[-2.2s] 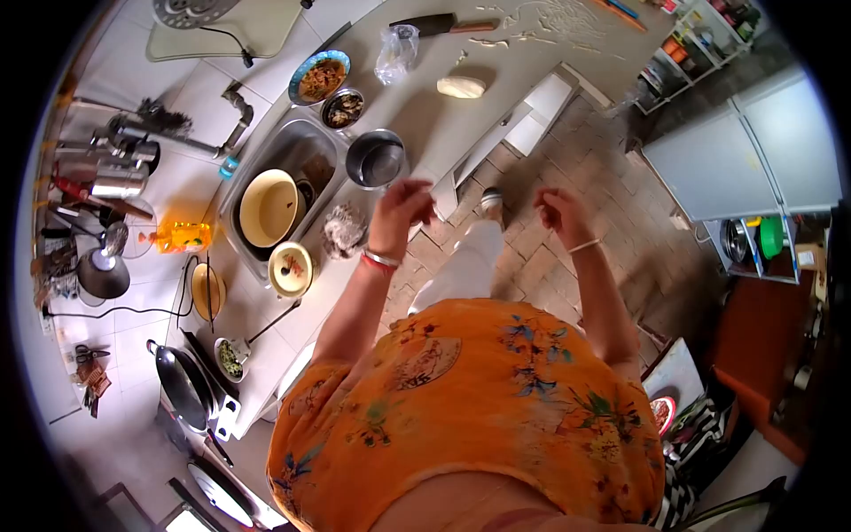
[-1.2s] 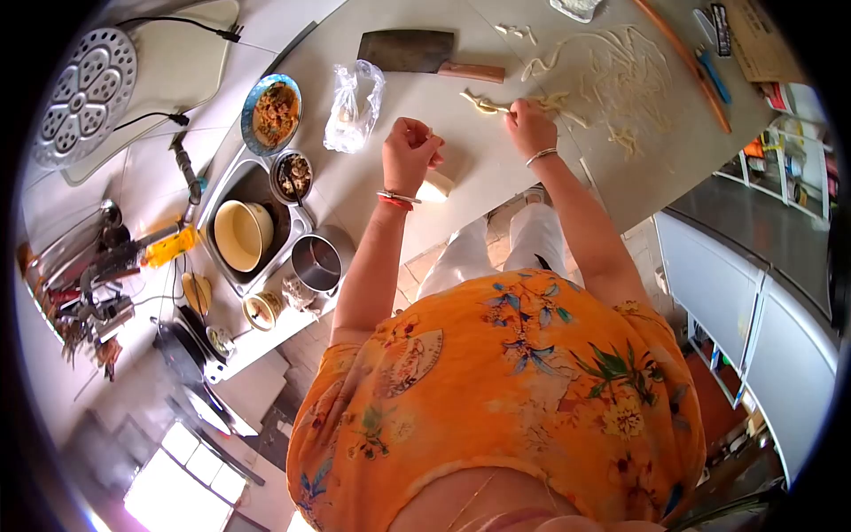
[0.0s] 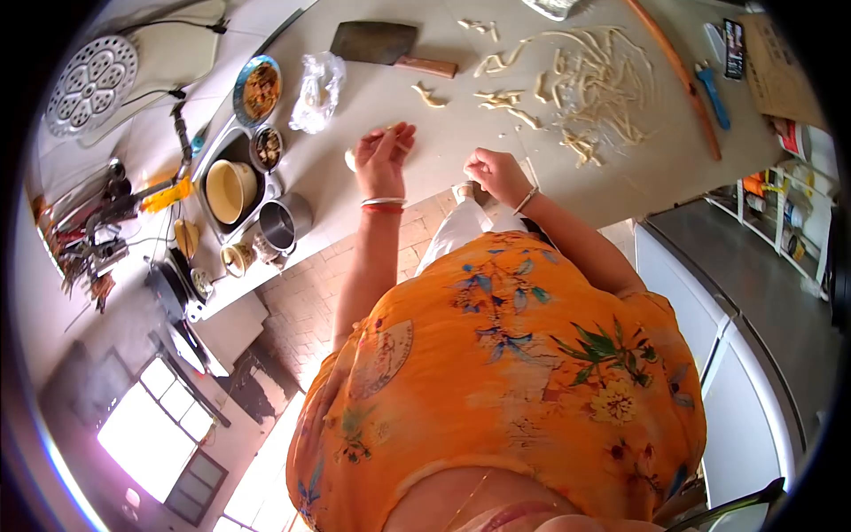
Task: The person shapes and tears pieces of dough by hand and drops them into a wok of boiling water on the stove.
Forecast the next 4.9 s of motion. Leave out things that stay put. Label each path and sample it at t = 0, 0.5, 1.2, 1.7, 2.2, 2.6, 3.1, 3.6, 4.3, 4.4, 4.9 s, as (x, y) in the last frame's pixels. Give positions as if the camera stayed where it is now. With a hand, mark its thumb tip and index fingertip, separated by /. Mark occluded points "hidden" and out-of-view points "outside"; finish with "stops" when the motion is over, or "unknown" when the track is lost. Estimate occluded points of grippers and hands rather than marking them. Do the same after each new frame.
small bunch of dough strips: (390, 129) (415, 144) (375, 165) (276, 187) (210, 347) (221, 398) (190, 378) (157, 348) (152, 315) stops
short dough strip: (524, 117) (516, 124) (421, 168) hidden hidden hidden hidden hidden hidden hidden hidden
curled dough strip: (428, 96) (428, 96) (428, 96) (424, 95) (282, 210) (219, 352) (191, 346) (157, 322) (160, 290) (161, 291) hidden
left hand: (392, 134)/(385, 130) (417, 146)/(422, 141) (392, 158)/(383, 150) (303, 180)/(291, 167) (225, 315)/(215, 306) (229, 369)/(217, 361) (195, 357)/(189, 351) (158, 339)/(158, 332) (157, 302)/(162, 299) stops
right hand: (470, 170)/(471, 169) (516, 129)/(521, 128) (432, 186)/(436, 180) (434, 109)/(437, 100) (282, 220)/(284, 219) (214, 358)/(216, 359) (180, 346)/(184, 349) (151, 318)/(152, 317) (159, 290)/(160, 289) stops

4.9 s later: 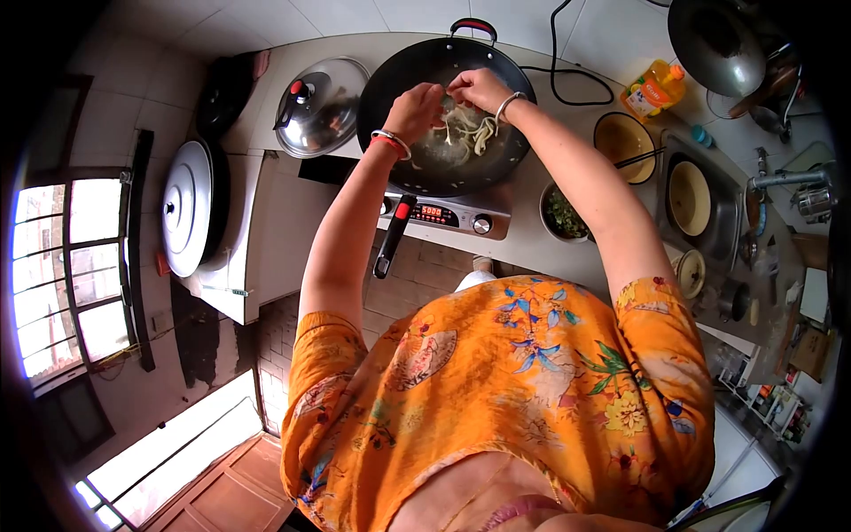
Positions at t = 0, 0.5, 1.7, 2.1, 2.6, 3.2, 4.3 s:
left hand: (439, 87)/(443, 90) (427, 91)/(427, 86) (418, 105)/(413, 88) (661, 277)/(663, 272) (723, 377)/(722, 376) (776, 351)/(775, 352) (773, 343)/(772, 341)
right hand: (454, 95)/(450, 95) (443, 105)/(442, 105) (488, 82)/(483, 85) (662, 338)/(657, 337) (693, 411)/(693, 406) (756, 384)/(755, 381) (779, 317)/(779, 316)

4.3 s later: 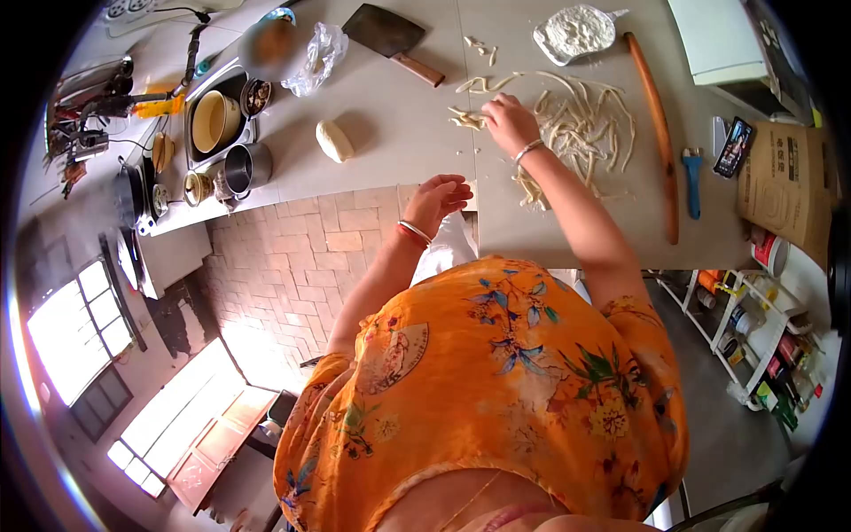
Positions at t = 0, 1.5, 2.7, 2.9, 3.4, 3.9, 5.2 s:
folded dough strips: (468, 118) (484, 108) (394, 149) (368, 142) (255, 203) (166, 307) (116, 203)
left hand: (452, 184)/(462, 180) (467, 158)/(480, 158) (377, 156)/(408, 151) (334, 171)/(354, 161) (236, 272)/(241, 259) (182, 320)/(180, 314) (114, 206)/(114, 205)
right hand: (488, 115)/(489, 112) (491, 112)/(497, 110) (400, 137)/(388, 151) (371, 138)/(369, 144) (254, 209)/(255, 207) (164, 311)/(162, 309) (112, 200)/(113, 198)

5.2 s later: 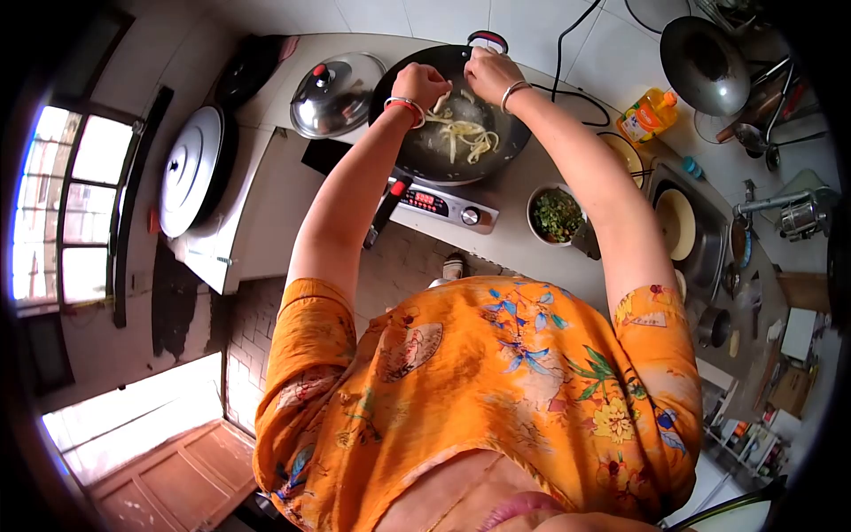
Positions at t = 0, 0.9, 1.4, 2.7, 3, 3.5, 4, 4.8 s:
folded dough strips: (452, 90) (465, 69) (465, 66) hidden hidden hidden hidden hidden
left hand: (447, 87)/(440, 86) (462, 71)/(466, 72) (435, 54)/(438, 54) (519, 112)/(519, 80) (666, 292)/(673, 275) (714, 384)/(715, 382) (753, 351)/(755, 345) (766, 343)/(765, 341)
right hand: (469, 76)/(472, 78) (476, 74)/(468, 71) (492, 72)/(487, 73) (550, 156)/(546, 155) (679, 306)/(673, 301) (713, 425)/(712, 420) (757, 392)/(754, 389) (767, 348)/(767, 347)

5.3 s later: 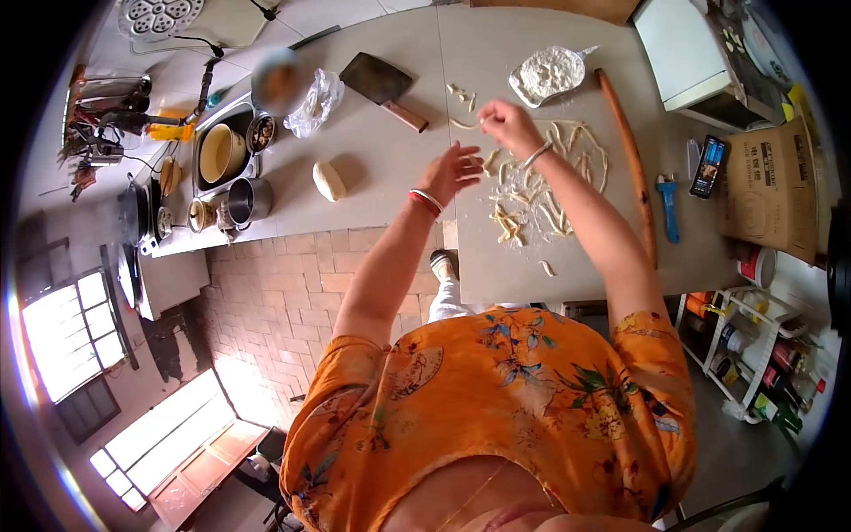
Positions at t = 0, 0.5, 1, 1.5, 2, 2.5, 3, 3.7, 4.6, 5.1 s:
long dough strand: (479, 122) (447, 161) (439, 152) (513, 143) (486, 137) (487, 143) (488, 148) (506, 127) (473, 143) (286, 208)
left hand: (457, 144)/(478, 152) (417, 144)/(426, 143) (436, 136)/(445, 139) (500, 131)/(512, 134) (474, 122)/(483, 120) (492, 159)/(483, 151) (486, 146)/(480, 140) (512, 130)/(510, 124) (470, 142)/(475, 130) (283, 218)/(287, 205)
right hand: (485, 123)/(482, 120) (473, 156)/(471, 158) (467, 127)/(470, 128) (523, 147)/(521, 151) (541, 116)/(543, 115) (529, 123)/(533, 117) (522, 140)/(523, 133) (514, 123)/(516, 124) (516, 142)/(513, 136) (306, 186)/(305, 193)

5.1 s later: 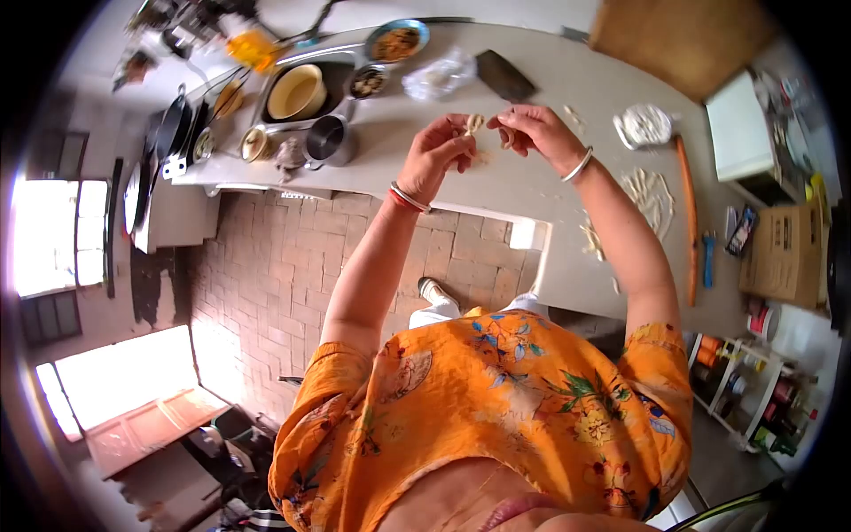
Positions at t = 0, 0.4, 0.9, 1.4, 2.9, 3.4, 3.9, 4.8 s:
long dough strand: (475, 130) (223, 196) (167, 181) (144, 137) (146, 128) (145, 130) hidden hidden
left hand: (468, 138)/(475, 128) (215, 194)/(221, 187) (158, 182)/(163, 172) (140, 137)/(143, 131) (144, 129)/(147, 129) (144, 130)/(147, 127) (155, 128)/(156, 126) (130, 148)/(133, 143)
right hand: (504, 120)/(493, 127) (232, 172)/(236, 176) (164, 160)/(166, 162) (139, 128)/(143, 127) (146, 116)/(147, 115) (141, 126)/(141, 124) (149, 119)/(151, 118) (148, 114)/(150, 113)

